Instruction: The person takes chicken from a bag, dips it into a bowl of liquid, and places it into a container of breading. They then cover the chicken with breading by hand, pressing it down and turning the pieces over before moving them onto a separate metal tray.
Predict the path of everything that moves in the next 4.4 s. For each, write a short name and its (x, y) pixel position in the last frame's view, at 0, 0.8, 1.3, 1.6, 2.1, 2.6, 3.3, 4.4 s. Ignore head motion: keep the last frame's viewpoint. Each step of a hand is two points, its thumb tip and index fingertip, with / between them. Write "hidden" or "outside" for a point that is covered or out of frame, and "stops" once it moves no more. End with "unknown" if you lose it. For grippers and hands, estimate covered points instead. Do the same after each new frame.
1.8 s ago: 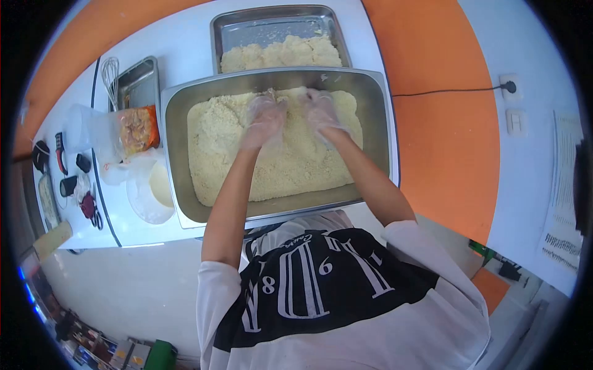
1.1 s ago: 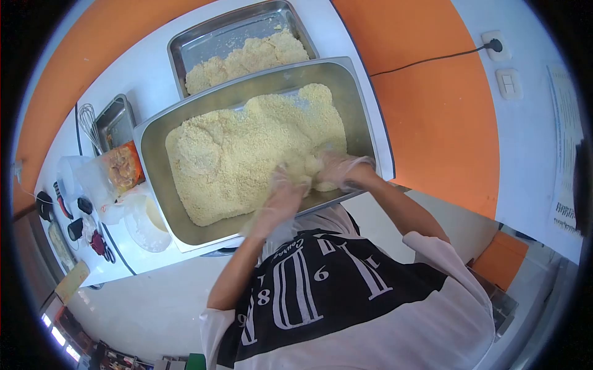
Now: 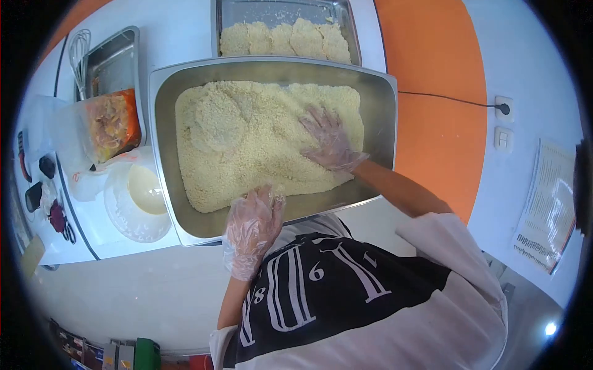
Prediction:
left hand: (278, 201)/(268, 188) (275, 192)/(265, 179) (291, 180)/(276, 164) (290, 114)/(282, 96) (335, 129)/(330, 110) (252, 195)/(243, 177) (254, 193)/(245, 176) (248, 189)/(237, 179)
right hand: (302, 150)/(300, 116) (284, 131)/(290, 96) (303, 141)/(306, 110) (358, 151)/(354, 144) (345, 136)/(342, 130) (291, 122)/(292, 94) (281, 109)/(286, 87) (306, 140)/(311, 105)

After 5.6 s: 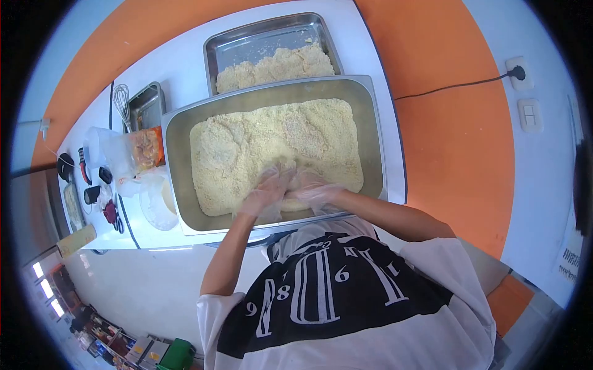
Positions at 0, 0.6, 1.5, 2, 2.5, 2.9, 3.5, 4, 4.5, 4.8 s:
left hand: (287, 178)/(285, 163) (269, 180)/(262, 162) (299, 190)/(301, 179) (292, 167)/(292, 158) (252, 195)/(245, 173) (243, 199)/(237, 181) (238, 194)/(232, 180) (230, 195)/(223, 187) (233, 194)/(230, 194) (237, 196)/(233, 195)
right hand: (283, 199)/(292, 180) (318, 158)/(330, 147) (316, 195)/(325, 183) (324, 154)/(329, 138) (272, 146)/(269, 119) (286, 167)/(276, 136) (271, 154)/(252, 131) (281, 164)/(267, 135) (298, 136)/(310, 126) (294, 147)/(304, 132)

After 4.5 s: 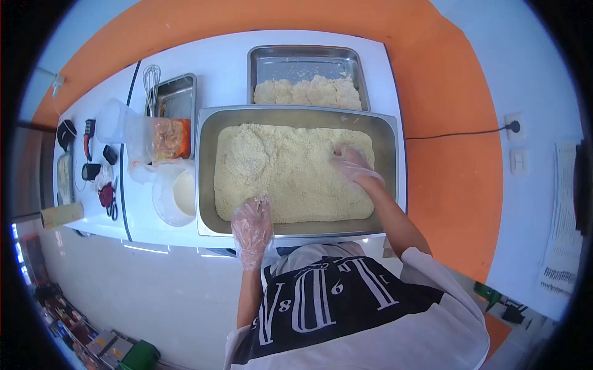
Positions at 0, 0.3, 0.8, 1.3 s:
left hand: (263, 202)/(259, 201) (269, 204)/(265, 202) (271, 212)/(269, 204) (259, 220)/(252, 212)
right hand: (329, 159)/(337, 152) (320, 168)/(328, 156) (324, 168)/(332, 157) (328, 151)/(338, 149)

